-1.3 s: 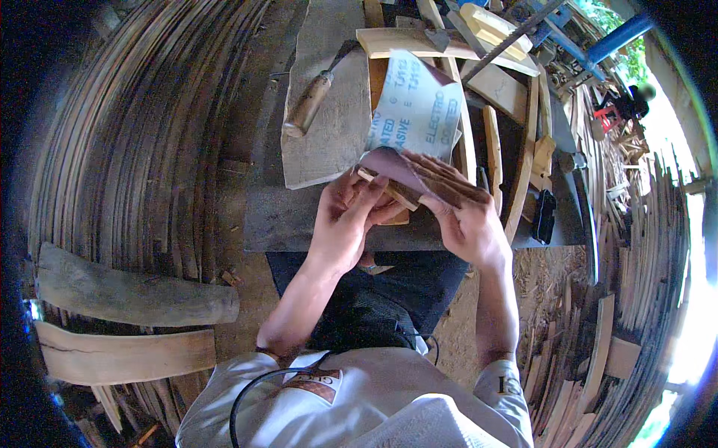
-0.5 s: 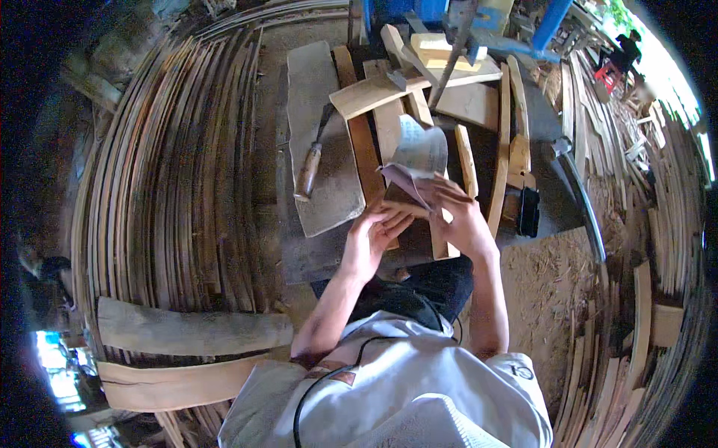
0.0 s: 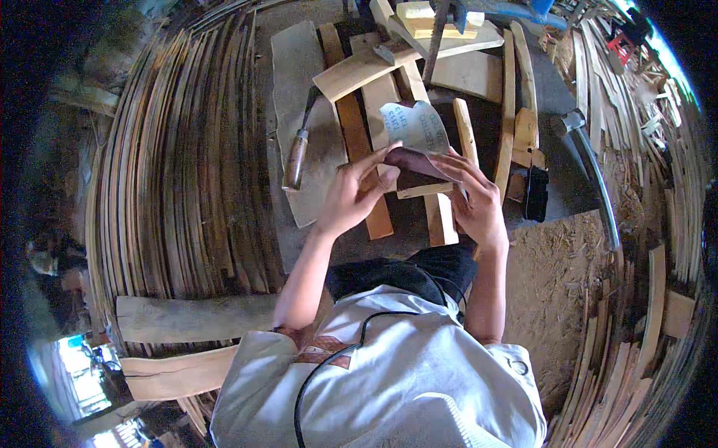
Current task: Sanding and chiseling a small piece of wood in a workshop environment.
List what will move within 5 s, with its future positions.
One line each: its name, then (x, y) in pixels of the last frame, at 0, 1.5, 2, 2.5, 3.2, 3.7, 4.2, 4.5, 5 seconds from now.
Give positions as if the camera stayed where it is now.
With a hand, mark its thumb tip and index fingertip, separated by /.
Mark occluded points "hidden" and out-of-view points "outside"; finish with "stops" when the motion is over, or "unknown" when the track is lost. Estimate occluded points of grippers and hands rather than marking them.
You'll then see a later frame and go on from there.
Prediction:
sandpaper sheet with printed back: (416, 138) (420, 148) (407, 128) (408, 100) (384, 104) stops
small flat wood block: (424, 188) (436, 201) (434, 190) (443, 181) (351, 178) (348, 192) (351, 192) (352, 189) (353, 185)
wooden-handled chisel: (300, 143) (300, 143) (300, 143) (300, 143) (300, 143) (300, 143) (303, 167) (309, 160) (309, 90)
left hand: (389, 183)/(387, 153) (418, 184)/(403, 186) (415, 170)/(413, 170) (388, 163)/(379, 132) (380, 251)/(348, 190) (359, 237)/(332, 197) (364, 235)/(335, 197) unknown
right hand: (449, 189)/(433, 161) (439, 204)/(441, 202) (445, 206)/(446, 204) (468, 213)/(472, 195) (363, 220)/(375, 209) (323, 152)/(312, 143) (310, 146)/(294, 155) (316, 148)/(301, 153) (308, 105)/(292, 83)

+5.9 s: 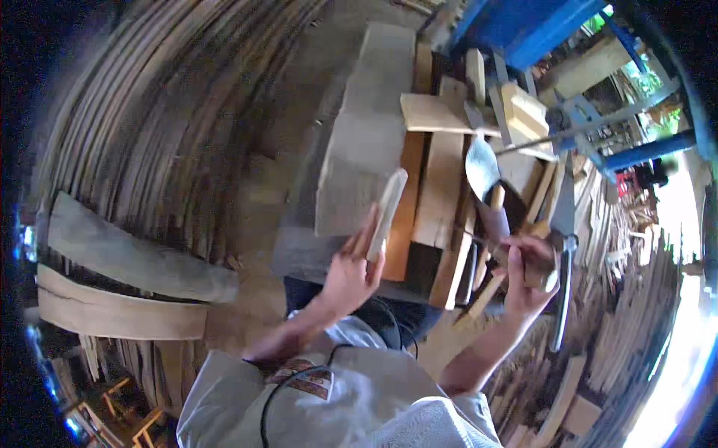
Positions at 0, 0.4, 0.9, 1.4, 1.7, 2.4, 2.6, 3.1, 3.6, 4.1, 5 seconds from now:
small flat wood block: (387, 213) (380, 199) (381, 199) (379, 185) (376, 195) (380, 183) (379, 182) (377, 188) (380, 192) stops
wooden-handled chisel: (518, 261) (479, 269) (400, 296) (381, 281) (385, 273) (375, 296) (374, 254) (387, 255) (430, 270) (305, 279) (312, 272)
left hand: (379, 253)/(372, 210) (375, 241)/(364, 197) (378, 244)/(366, 200) (376, 240)/(361, 193) (377, 241)/(360, 192) (369, 238)/(360, 187) (375, 238)/(360, 184) (379, 231)/(359, 186) (381, 226)/(351, 182) (292, 298)/(269, 279) (318, 304)/(314, 273)
right hand: (510, 249)/(523, 238) (471, 266)/(479, 258) (391, 316)/(393, 315) (368, 310)/(364, 305) (366, 304)/(369, 290) (356, 322)/(360, 319) (356, 288)/(357, 277) (363, 280)/(371, 274) (411, 284)/(420, 284) (302, 317)/(280, 312) (354, 231)/(387, 209)

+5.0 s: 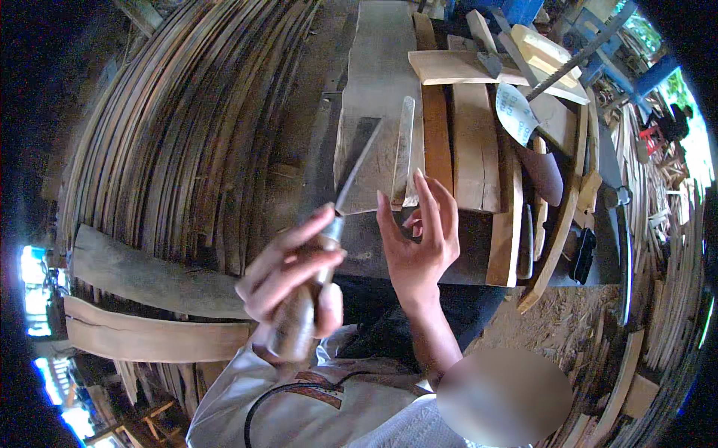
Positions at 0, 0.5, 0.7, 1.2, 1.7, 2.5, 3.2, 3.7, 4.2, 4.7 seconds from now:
sandpaper sheet with printed back: (519, 127) (519, 127) (519, 127) (519, 127) (519, 127) (519, 127) (519, 127) (519, 127) (519, 127) (516, 103)
small flat wood block: (403, 152) (404, 140) (404, 136) (400, 136) (407, 138) (458, 181) (452, 186) (400, 180) (382, 179) (392, 177)
wooden-handled chisel: (325, 241) (371, 257) (377, 249) (376, 251) (377, 248) (400, 134) (383, 101) stops
left hand: (339, 287)/(332, 247) (371, 294)/(382, 273) (379, 281)/(391, 262) (378, 286)/(388, 269) (382, 281)/(389, 271) (412, 153)/(422, 142) (346, 97)/(332, 67) (411, 252)/(394, 181) (382, 215)/(367, 173) (394, 219)/(380, 171)
right hand: (385, 204)/(419, 169) (389, 205)/(415, 170) (393, 201)/(419, 167) (388, 204)/(412, 168) (391, 202)/(422, 168) (435, 222)/(467, 200) (437, 228)/(467, 201) (392, 236)/(418, 205) (536, 175)/(572, 147) (532, 154)/(533, 143)

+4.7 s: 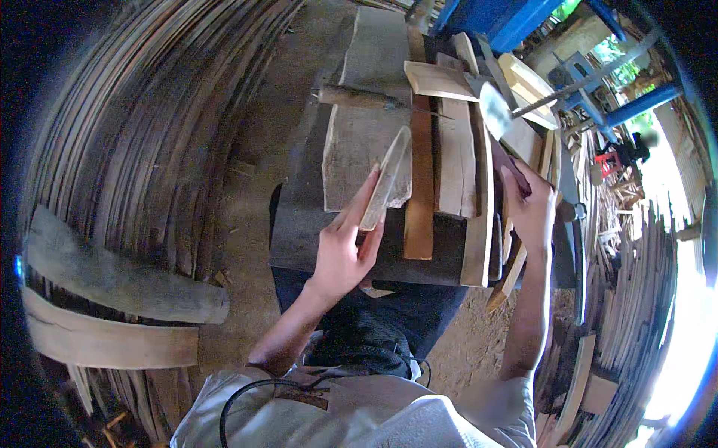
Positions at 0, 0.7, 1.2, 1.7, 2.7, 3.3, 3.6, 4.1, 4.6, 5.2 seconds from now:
sandpaper sheet with printed back: (498, 123) (359, 122) (340, 168) (344, 150) (366, 144) (371, 136) (379, 128) (375, 145) (379, 145) (387, 148)
small flat wood block: (387, 177) (377, 203) hidden hidden (392, 172) (393, 165) (391, 170) (379, 191) (397, 209) (401, 209)
left hand: (379, 219)/(373, 170) (377, 221)/(372, 178) (371, 215)/(365, 189) (376, 216)/(367, 200) (363, 220)/(369, 183) (358, 182)/(354, 169) (357, 169)/(351, 170) (360, 187)/(369, 174) (363, 202)/(411, 187) (372, 194)/(412, 185)
right hand: (508, 169)/(510, 160) (422, 192)/(386, 163) (410, 219)/(369, 199) (414, 201)/(375, 181) (460, 232)/(490, 177) (343, 234)/(395, 173) (346, 231)/(403, 168) (352, 210)/(413, 166) (381, 213)/(400, 184) (388, 212)/(405, 184)

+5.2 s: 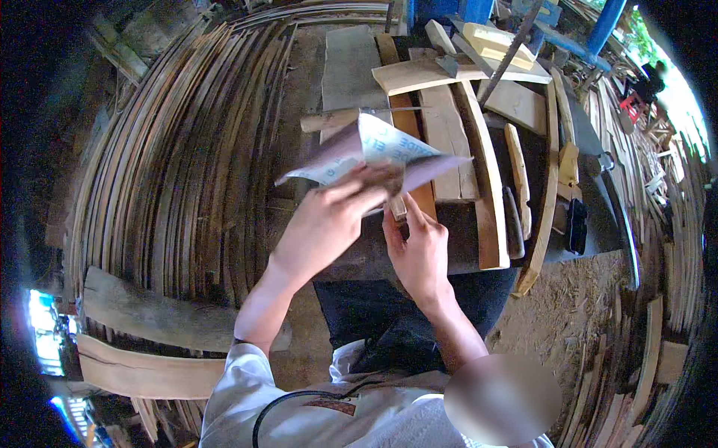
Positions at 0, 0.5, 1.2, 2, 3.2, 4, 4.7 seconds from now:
sandpaper sheet with printed back: (372, 155) (351, 114) (447, 94) stops
small flat wood block: (398, 207) (395, 180) (398, 184) (396, 187) (391, 179) stops
wooden-handled chisel: (348, 118) (348, 118) (348, 118) (339, 112) (447, 242) (424, 231) (459, 236)
left hand: (362, 199)/(395, 182) (364, 152)/(385, 135) (327, 122)/(330, 101) (343, 115)/(343, 75) (398, 233)/(399, 214) (393, 235)/(390, 216) (271, 223)/(271, 185)
right hand: (389, 213)/(398, 183) (395, 210)/(417, 168) (399, 228)/(428, 186) (427, 228)/(442, 190) (432, 255)/(448, 242) (417, 241)/(424, 221) (456, 242)/(468, 223)

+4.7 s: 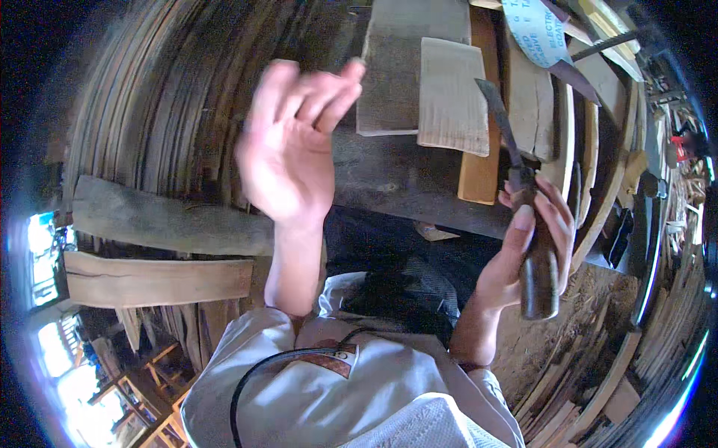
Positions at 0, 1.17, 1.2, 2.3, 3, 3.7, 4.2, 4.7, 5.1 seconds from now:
sandpaper sheet with printed back: (541, 34) (541, 34) (541, 34) (541, 34) (541, 34) (541, 34) (541, 34) (537, 31) (413, 62)
small flat wood block: (452, 96) (452, 96) (452, 96) (449, 86) (450, 87) (459, 79) (459, 79) (473, 88) (484, 68)
wooden-handled chisel: (525, 202) (435, 147) (440, 147) (433, 168) (401, 25) (422, 8) outside stops
left hand: (275, 120)/(286, 63) (434, 188)/(420, 154) (438, 192)/(414, 161) (421, 201)/(385, 198) (393, 51)/(379, 44) (418, 54)/(421, 17) (469, 162)/(492, 127) (457, 165)/(470, 126) (454, 152)/(391, 78)
right hand: (525, 210)/(541, 192) (456, 227)/(510, 157) (471, 195)/(504, 150) (465, 164)/(454, 124) (455, 161)/(447, 126) (502, 187)/(517, 150) (572, 91)/(586, 56) (552, 93)/(561, 81) (456, 139)/(453, 110)

